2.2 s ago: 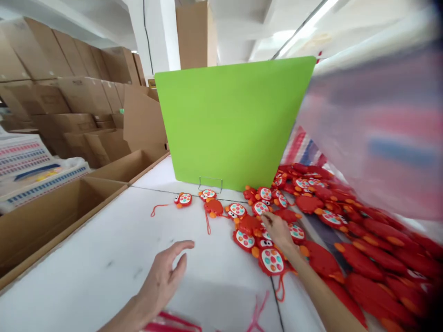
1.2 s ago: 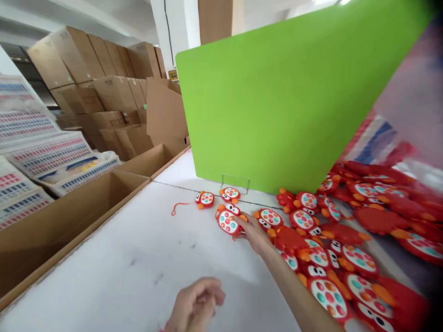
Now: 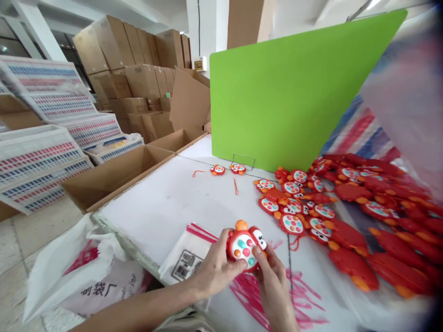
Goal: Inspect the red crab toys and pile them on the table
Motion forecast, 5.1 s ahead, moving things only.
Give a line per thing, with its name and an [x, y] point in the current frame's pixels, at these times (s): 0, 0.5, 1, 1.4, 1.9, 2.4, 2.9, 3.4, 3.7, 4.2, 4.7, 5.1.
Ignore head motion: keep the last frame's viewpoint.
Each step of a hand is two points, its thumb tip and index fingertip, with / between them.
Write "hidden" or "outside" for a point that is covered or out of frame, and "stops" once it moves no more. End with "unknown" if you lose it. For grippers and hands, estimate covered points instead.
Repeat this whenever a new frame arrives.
red crab toy: [244, 248] [245, 241] [213, 200] [213, 191] stops
red crab toy: [275, 195] [275, 195] [275, 195] [278, 188] [271, 202] [257, 197] [260, 212] [258, 214] [254, 218] [233, 188] stops
red crab toy: [269, 205] [269, 205] [269, 205] [269, 205] [269, 205] [269, 205] [269, 205] [269, 205] [269, 205] [267, 203] [252, 212] [252, 221]
left hand: [252, 262]/[243, 237] [243, 233]/[242, 231] [209, 201]/[209, 200] [226, 204]/[225, 209] [269, 193]/[267, 196] [256, 192]/[253, 195] [266, 213]/[259, 204] [263, 215]/[257, 208] [253, 209]/[251, 210] [227, 199]/[229, 203] [252, 196]/[251, 204] [259, 220]/[253, 208]
right hand: [255, 245]/[253, 232] [252, 235]/[251, 228] [277, 208]/[279, 196] [282, 186]/[285, 184] [281, 200]/[281, 198] [284, 198]/[279, 198] [275, 213]/[269, 212] [272, 216]/[267, 216] [268, 218]/[263, 216] [276, 203]/[272, 199] [262, 204]/[260, 201] [264, 207]/[262, 208]

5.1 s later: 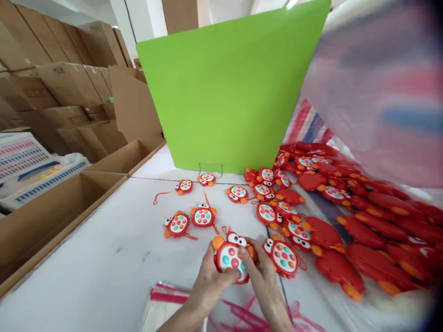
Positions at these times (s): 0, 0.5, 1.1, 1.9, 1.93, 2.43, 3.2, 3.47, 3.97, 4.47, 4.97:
red crab toy: [233, 261] [230, 267] [209, 250] [183, 226] stops
red crab toy: [284, 256] [284, 256] [284, 256] [244, 274] [244, 276] [237, 286] [210, 260] [196, 236] [202, 242] stops
red crab toy: [238, 193] [238, 193] [238, 193] [238, 193] [238, 193] [238, 193] [238, 193] [238, 193] [225, 202] [205, 276] [200, 326]
left hand: [241, 268]/[230, 245] [226, 261]/[219, 245] [207, 246]/[205, 238] [237, 263]/[234, 248] [237, 265]/[235, 250] [238, 280]/[234, 259] [207, 254]/[206, 248] [193, 236]/[193, 237] unknown
right hand: [243, 244]/[240, 239] [247, 264]/[242, 254] [253, 262]/[251, 251] [251, 259]/[251, 250] [250, 260]/[250, 251] [255, 278]/[250, 259] [231, 251]/[231, 242] [239, 208]/[240, 200] [228, 213]/[225, 192] [242, 297]/[197, 260] [227, 320]/[227, 288]

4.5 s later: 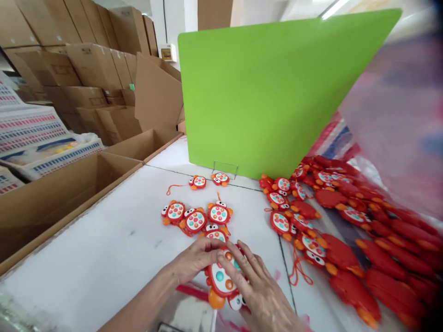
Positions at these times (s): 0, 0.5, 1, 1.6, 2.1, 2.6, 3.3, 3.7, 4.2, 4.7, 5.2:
red crab toy: [226, 274] [223, 322] [215, 313] [217, 281] [198, 198] stops
red crab toy: [280, 222] [280, 222] [280, 222] [280, 222] [278, 220] [241, 252] [237, 276] [227, 261] [213, 219] stops
red crab toy: [302, 222] [302, 222] [302, 222] [302, 222] [302, 222] [302, 222] [302, 222] [302, 222] [289, 218] [239, 245] [237, 263]
left hand: [226, 254]/[231, 253] [212, 319]/[221, 281] [210, 307]/[211, 297] [216, 277]/[214, 262] [219, 236]/[222, 241] [239, 247]/[238, 244] [228, 260]/[220, 245] [236, 261]/[222, 240] [212, 238]/[214, 238] [241, 236]/[239, 232] [242, 272]/[234, 240]
right hand: [259, 300]/[221, 257] [255, 321]/[247, 290] [248, 322]/[244, 289] [236, 287]/[231, 270] [277, 219]/[273, 219] [264, 261]/[258, 250] [258, 279]/[253, 274] [249, 260]/[246, 260] [288, 226]/[287, 212] [261, 265]/[239, 241] [261, 276]/[255, 257]

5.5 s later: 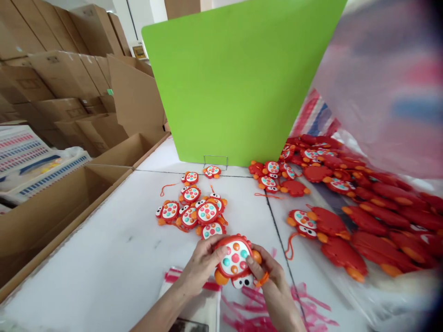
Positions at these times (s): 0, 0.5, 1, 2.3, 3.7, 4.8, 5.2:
red crab toy: [235, 257] [234, 262] [226, 241] [193, 194] stops
red crab toy: [329, 222] [329, 222] [329, 222] [329, 222] [244, 250] [230, 250] [195, 209]
left hand: [229, 246]/[234, 239] [231, 262]/[233, 246] [233, 248]/[228, 233] [193, 205]/[196, 203] [255, 260]/[243, 234] [233, 255]/[225, 236] [198, 213]/[196, 210]
right hand: [247, 256]/[243, 248] [241, 243]/[238, 236] [252, 244]/[250, 229] [304, 273]/[292, 240] [243, 234]/[249, 240] [242, 254]/[243, 234] [275, 236]/[274, 227]

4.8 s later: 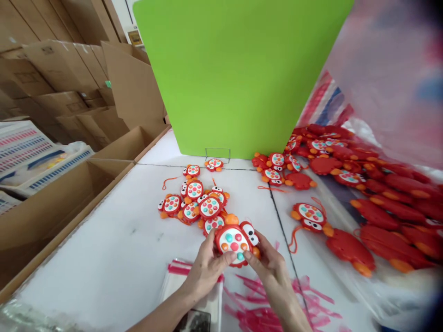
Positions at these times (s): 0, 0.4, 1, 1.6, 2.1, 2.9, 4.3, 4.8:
red crab toy: [233, 244] [197, 203] [162, 244] stops
red crab toy: [311, 213] [311, 213] [291, 209] [243, 228] [241, 237] [208, 196] hidden hidden
left hand: [236, 251]/[228, 231] [200, 207]/[198, 204] [227, 224]/[228, 226] [241, 231]/[235, 216] [240, 240]/[231, 222] [205, 208]/[207, 204] unknown
right hand: [245, 249]/[246, 229] [279, 231]/[279, 221] [295, 218]/[285, 207] [261, 231]/[259, 218] [253, 238]/[252, 225] [320, 250]/[322, 236] unknown

